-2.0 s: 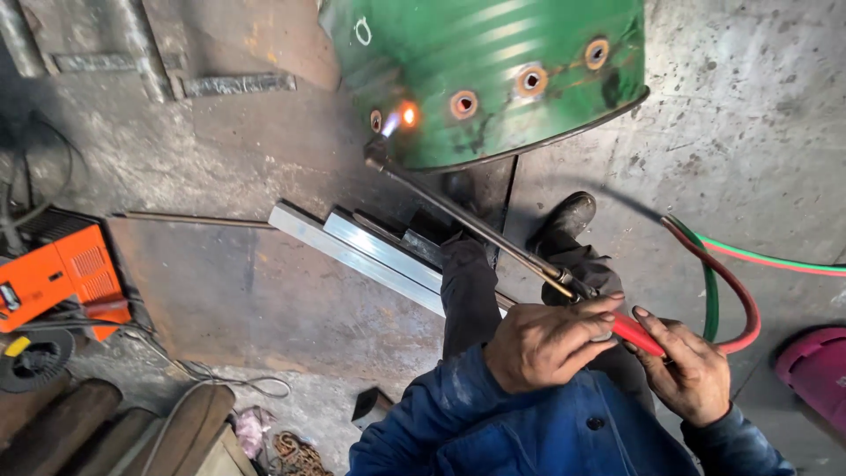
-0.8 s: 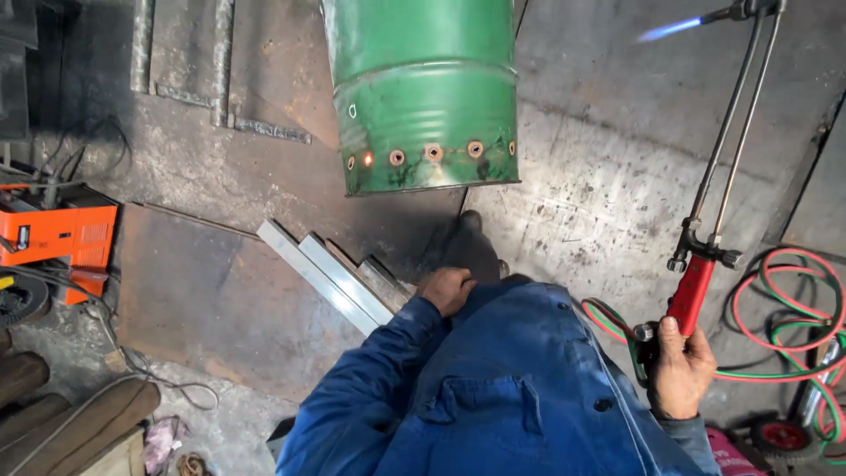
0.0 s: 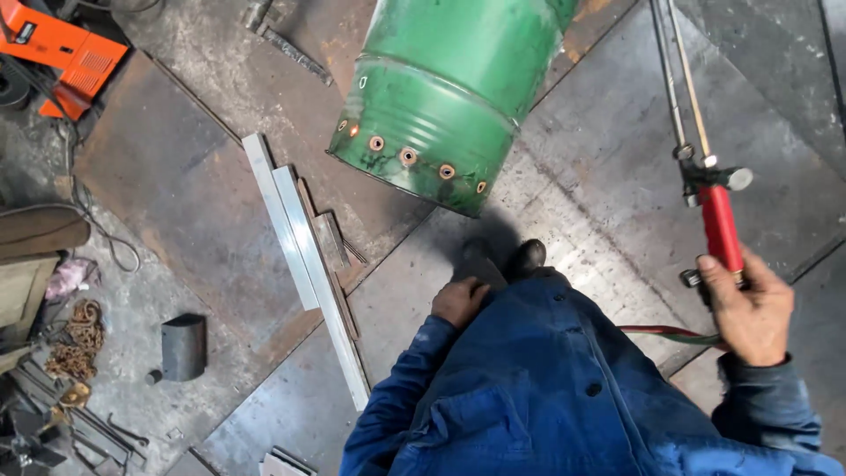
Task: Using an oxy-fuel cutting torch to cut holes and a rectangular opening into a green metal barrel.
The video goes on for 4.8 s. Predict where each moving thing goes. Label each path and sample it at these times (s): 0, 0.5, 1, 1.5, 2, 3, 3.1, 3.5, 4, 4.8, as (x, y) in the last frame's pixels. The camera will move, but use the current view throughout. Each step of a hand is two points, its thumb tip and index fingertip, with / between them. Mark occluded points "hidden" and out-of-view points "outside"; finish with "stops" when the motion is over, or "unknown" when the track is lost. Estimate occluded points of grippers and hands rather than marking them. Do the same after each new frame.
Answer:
oxy-fuel cutting torch with red handle: (707, 178) (594, 91) (551, 50) (544, 76) (543, 80) (547, 82) stops
left hand: (487, 287)/(477, 282) (485, 264)/(470, 262) (571, 49)/(532, 35) (549, 65)/(525, 48) (542, 69)/(525, 56) (544, 74)/(531, 62) stops
right hand: (706, 262)/(717, 246) (631, 147)/(640, 118) (596, 100)/(598, 78) (583, 114)/(581, 90) (574, 115)/(571, 92) (575, 116)/(573, 96) stops

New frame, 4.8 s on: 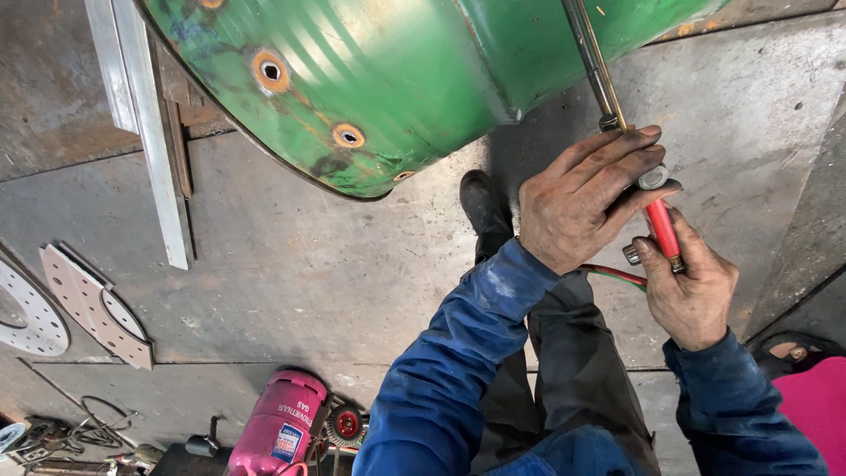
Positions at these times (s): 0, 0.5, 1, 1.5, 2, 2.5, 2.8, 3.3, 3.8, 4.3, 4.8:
left hand: (662, 199)/(657, 154) (659, 201)/(654, 155) (659, 198)/(649, 156) (655, 202)/(645, 160) (654, 203)/(644, 161) (653, 204)/(643, 162) (651, 204)/(642, 163) (654, 203)/(639, 164) (651, 207)/(643, 168) (654, 212)/(644, 171) (652, 215)/(653, 175)

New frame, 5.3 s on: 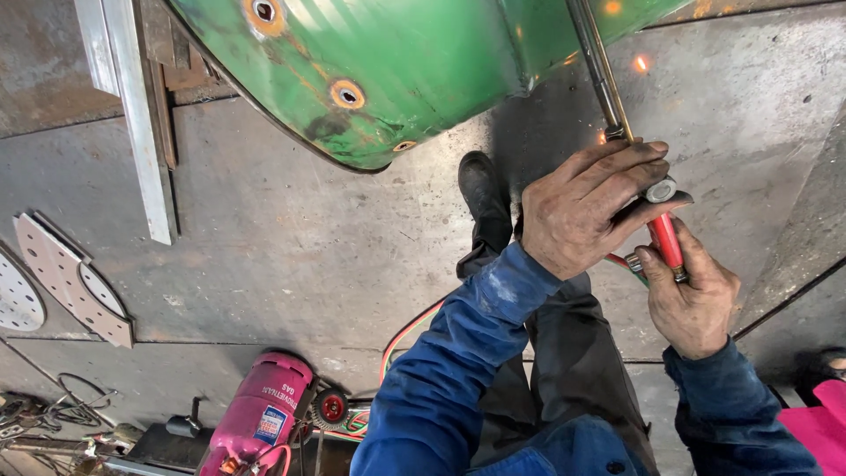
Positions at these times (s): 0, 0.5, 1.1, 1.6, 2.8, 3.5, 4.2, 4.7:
oxy-fuel cutting torch with red handle: (656, 189) (657, 192) (657, 198) (658, 203) (660, 220) (659, 226) (658, 233) (658, 236)
left hand: (663, 213)/(662, 170) (666, 216)/(664, 173) (660, 223)/(666, 181) (666, 228)/(664, 184) (666, 244)/(674, 200) (666, 247)/(667, 204) (668, 251)/(663, 210) (668, 253)/(663, 212)
right hand: (642, 252)/(667, 217) (643, 254)/(669, 219) (642, 259)/(668, 227) (643, 263)/(669, 230) (648, 274)/(675, 242) (647, 281)/(672, 248) stops

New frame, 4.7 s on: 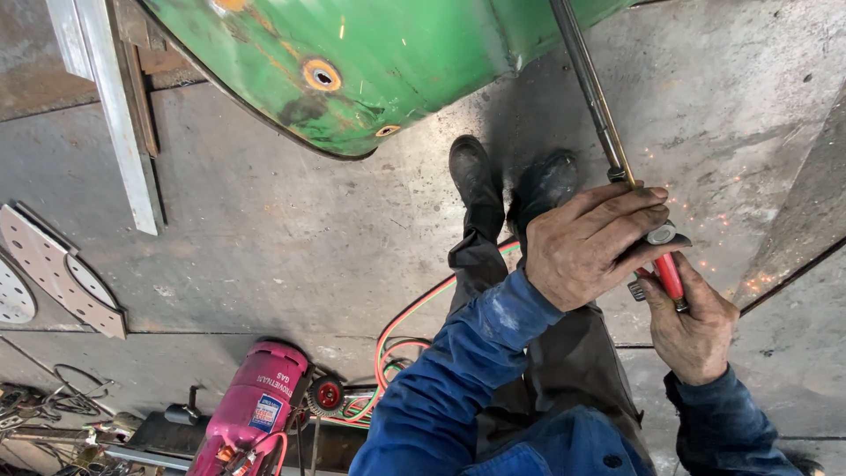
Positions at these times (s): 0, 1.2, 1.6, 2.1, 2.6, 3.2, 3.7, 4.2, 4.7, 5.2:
oxy-fuel cutting torch with red handle: (656, 233) (654, 238) (652, 241) (652, 242) (654, 243) (659, 253) (640, 200) (653, 187) (743, 244) (812, 175)
left hand: (665, 253)/(659, 210) (665, 260)/(668, 223) (665, 258)/(658, 219) (664, 261)/(659, 221) (664, 261)/(659, 222) (665, 267)/(670, 232) (654, 263)/(686, 242) (651, 236)/(677, 227) (795, 308)/outside (815, 255)/outside
right hand: (645, 280)/(672, 249) (643, 283)/(668, 254) (644, 285)/(669, 255) (644, 286)/(669, 254) (641, 285)/(666, 255) (647, 288)/(668, 263) (637, 273)/(645, 271) unknown

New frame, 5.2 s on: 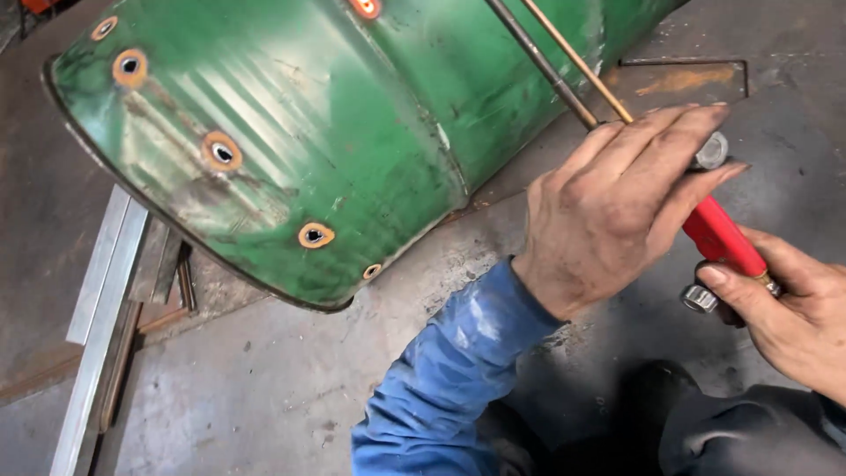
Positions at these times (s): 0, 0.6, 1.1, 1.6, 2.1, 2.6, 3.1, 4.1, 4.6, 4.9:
oxy-fuel cutting torch with red handle: (694, 165) (654, 157) (652, 155) (653, 157) (652, 159) (652, 164) (651, 167) (655, 171) stops
left hand: (722, 177)/(703, 123) (698, 175)/(669, 138) (695, 173)/(669, 132) (696, 177)/(663, 143) (698, 182)/(664, 146) (698, 184)/(660, 149) (701, 186)/(658, 159) (710, 194)/(653, 176) stops
right hand: (704, 274)/(708, 231) (695, 264)/(700, 221) (692, 261)/(698, 220) (694, 261)/(699, 217) (695, 262)/(702, 220) (695, 263)/(701, 220) (696, 265)/(702, 224) (700, 267)/(708, 225) stops

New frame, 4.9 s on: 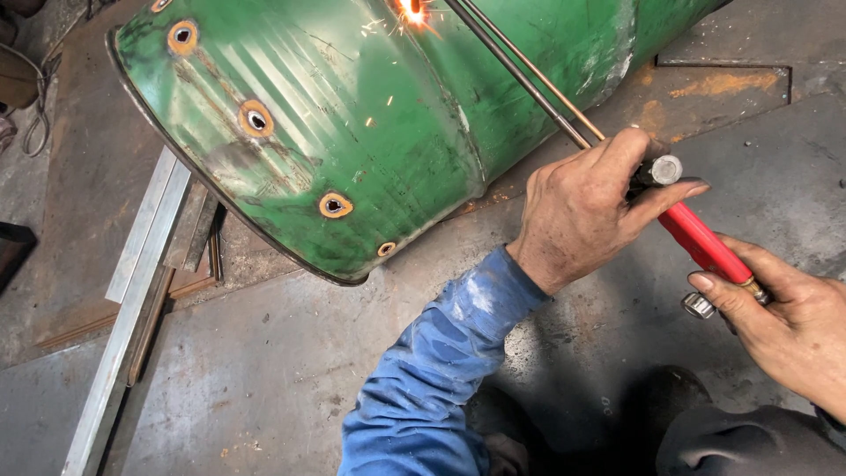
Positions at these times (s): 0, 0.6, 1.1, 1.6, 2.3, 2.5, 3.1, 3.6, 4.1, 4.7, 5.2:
oxy-fuel cutting torch with red handle: (656, 173) (657, 175) (659, 177) (659, 178) (661, 180) (659, 179) (665, 181) (671, 182) (678, 183) (682, 190) (684, 193)
left hand: (699, 193)/(645, 169) (700, 196)/(649, 168) (702, 197)/(644, 172) (702, 198)/(642, 174) (702, 201)/(641, 179) (703, 201)/(641, 179) (710, 203)/(648, 176) (717, 203)/(655, 176) (724, 205)/(660, 183) (726, 210)/(666, 186) (727, 212)/(668, 186)
right hand: (698, 278)/(711, 237) (701, 281)/(715, 240) (704, 282)/(718, 241) (706, 285)/(722, 242) (709, 286)/(723, 245) (708, 287)/(725, 245) (716, 286)/(734, 244) (718, 291)/(738, 250) (723, 293)/(743, 250) (725, 301)/(745, 259) (727, 304)/(746, 262)

